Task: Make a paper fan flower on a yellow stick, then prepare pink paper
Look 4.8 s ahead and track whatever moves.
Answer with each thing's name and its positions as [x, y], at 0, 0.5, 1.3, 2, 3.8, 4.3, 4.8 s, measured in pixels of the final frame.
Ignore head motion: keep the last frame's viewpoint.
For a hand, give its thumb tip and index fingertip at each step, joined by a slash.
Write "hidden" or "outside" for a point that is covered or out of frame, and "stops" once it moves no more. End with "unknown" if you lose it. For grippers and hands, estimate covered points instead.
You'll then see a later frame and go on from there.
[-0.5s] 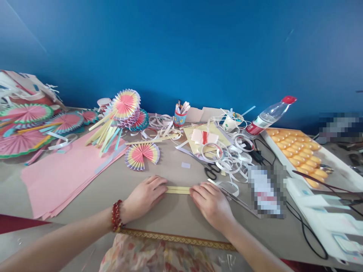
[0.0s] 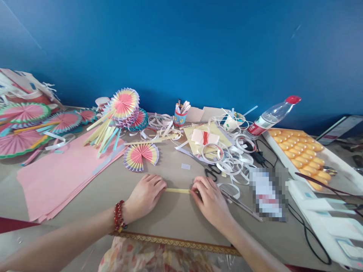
folded yellow paper stick: [177, 190] [177, 190] [173, 190] [183, 188] [189, 188] [190, 188] [181, 180]
folded yellow paper stick: [141, 142] [141, 142] [141, 142] [141, 142] [141, 142] [152, 139] [163, 152]
left hand: [164, 186]/[165, 191] [155, 192]/[164, 191] [156, 188]/[156, 191] [178, 189]/[176, 193] [152, 193]/[156, 204] [152, 139]/[152, 142] [155, 154]/[162, 154]
right hand: [194, 189]/[195, 193] [197, 190]/[188, 189] [193, 193]/[186, 190] [187, 189]/[190, 194] [224, 180]/[220, 182] [216, 173]/[211, 174] [199, 176]/[195, 177]

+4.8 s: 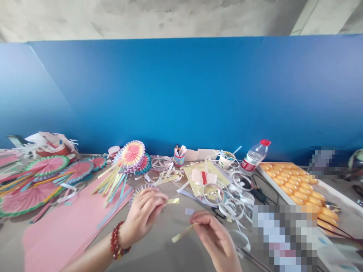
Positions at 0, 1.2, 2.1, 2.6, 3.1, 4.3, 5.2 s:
folded yellow paper stick: [184, 232] [182, 233] [188, 231] [190, 237] [194, 239] [196, 229] [196, 245]
folded yellow paper stick: [167, 202] [180, 231] [187, 227] [187, 234] [188, 237] [192, 227] [192, 239]
left hand: [160, 205]/[166, 205] [186, 231]/[189, 232] [178, 236]/[178, 241] [171, 249]/[171, 255] [168, 258]/[169, 263] [165, 239]/[163, 246] [190, 261]/[186, 271]
right hand: [199, 227]/[196, 228] [198, 238]/[193, 237] [203, 228]/[200, 227] [206, 225]/[204, 221] [209, 222]/[208, 220] [222, 223]/[223, 222] [207, 218]/[205, 216]

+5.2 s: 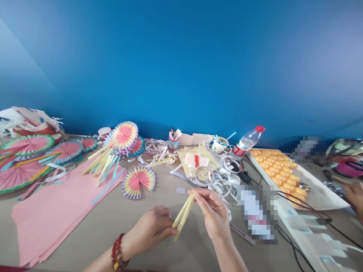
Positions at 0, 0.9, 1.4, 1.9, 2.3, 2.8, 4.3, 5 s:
folded yellow paper stick: [184, 218] [175, 237] [175, 224] [179, 216] [179, 219] [178, 216] [172, 213] [176, 215]
folded yellow paper stick: [181, 212] [176, 227] [175, 218] [175, 215] [177, 215] [177, 213] [171, 211] [175, 213]
left hand: [178, 230]/[174, 237] [180, 216]/[177, 221] [179, 207]/[173, 210] [176, 209]/[175, 213] [178, 212]/[179, 215] [171, 204]/[169, 204] [163, 207]/[164, 206] [174, 203]/[173, 205]
right hand: [197, 195]/[195, 193] [192, 203]/[193, 204] [185, 201]/[184, 199] [184, 205]/[184, 208] [182, 199]/[183, 202] [176, 209]/[178, 214] [179, 214]/[180, 220] [179, 209]/[179, 211]

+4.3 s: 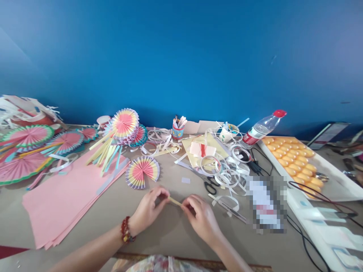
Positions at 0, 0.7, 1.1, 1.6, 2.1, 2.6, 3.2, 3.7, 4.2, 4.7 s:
folded yellow paper stick: [177, 203] [183, 208] [174, 219] [171, 220] [173, 217] [179, 207] [175, 209] [175, 209] [173, 222] [173, 222]
folded yellow paper stick: [176, 202] [181, 205] [169, 218] [170, 199] [161, 193] stops
white tape roll: [210, 165] [210, 165] [210, 165] [210, 165] [210, 165] [210, 165] [210, 165] [227, 158] [218, 171] [203, 182]
left hand: [168, 198]/[169, 197] [179, 195]/[178, 197] [182, 205]/[181, 208] [176, 198]/[176, 202] [171, 193]/[175, 194] [177, 215]/[182, 211] [173, 213]/[180, 213] [177, 215]/[184, 214] [179, 194]/[188, 185] [194, 195]/[197, 194]
right hand: [184, 204]/[185, 210] [185, 201]/[185, 203] [186, 193]/[188, 200] [188, 196]/[186, 191] [190, 197]/[188, 196] [191, 198]/[187, 195] [205, 170]/[204, 171] [238, 161]/[231, 162] [238, 172]/[231, 171] [218, 180]/[215, 179]

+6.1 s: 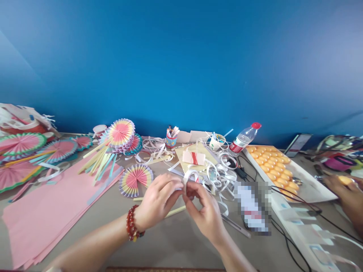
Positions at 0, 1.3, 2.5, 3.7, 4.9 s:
white tape roll: [190, 185] [179, 207] [182, 191] [185, 188] [200, 181]
short piece of white tape: hidden hidden hidden [179, 190] [187, 197]
left hand: [179, 192]/[184, 190] [170, 188]/[173, 190] [168, 192]/[168, 191] [172, 188]/[170, 191] [175, 212]/[178, 195]
right hand: [187, 196]/[185, 191] [186, 198]/[184, 203] [184, 198]/[183, 202] [191, 189]/[189, 197] [197, 198]/[197, 202]

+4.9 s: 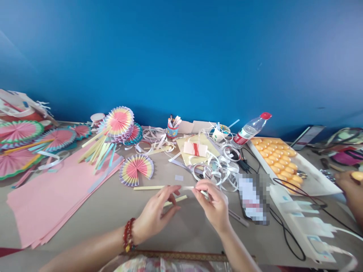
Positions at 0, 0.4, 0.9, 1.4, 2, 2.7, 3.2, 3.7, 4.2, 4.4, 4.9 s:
folded yellow paper stick: [169, 202] [169, 202] [173, 205] stops
short piece of white tape: [188, 188] [193, 183] [189, 176] [186, 177] [183, 205] [185, 200] [184, 200] [184, 199] [182, 201] stops
left hand: [175, 202]/[178, 186] [172, 202]/[172, 203] [172, 206]/[171, 207] [181, 202]/[178, 207] [180, 200]/[178, 205] [180, 203]/[178, 208] [180, 204]/[178, 209] [181, 204]/[178, 208] [180, 205]/[177, 210] stops
right hand: [197, 189]/[198, 193] [201, 195]/[198, 190] [189, 199]/[191, 184] [189, 201]/[189, 185] [193, 201]/[193, 205] [193, 198]/[195, 203] [192, 197]/[196, 203] [191, 196]/[194, 202] [191, 196]/[195, 199] [188, 200]/[190, 201] [187, 196]/[189, 208]

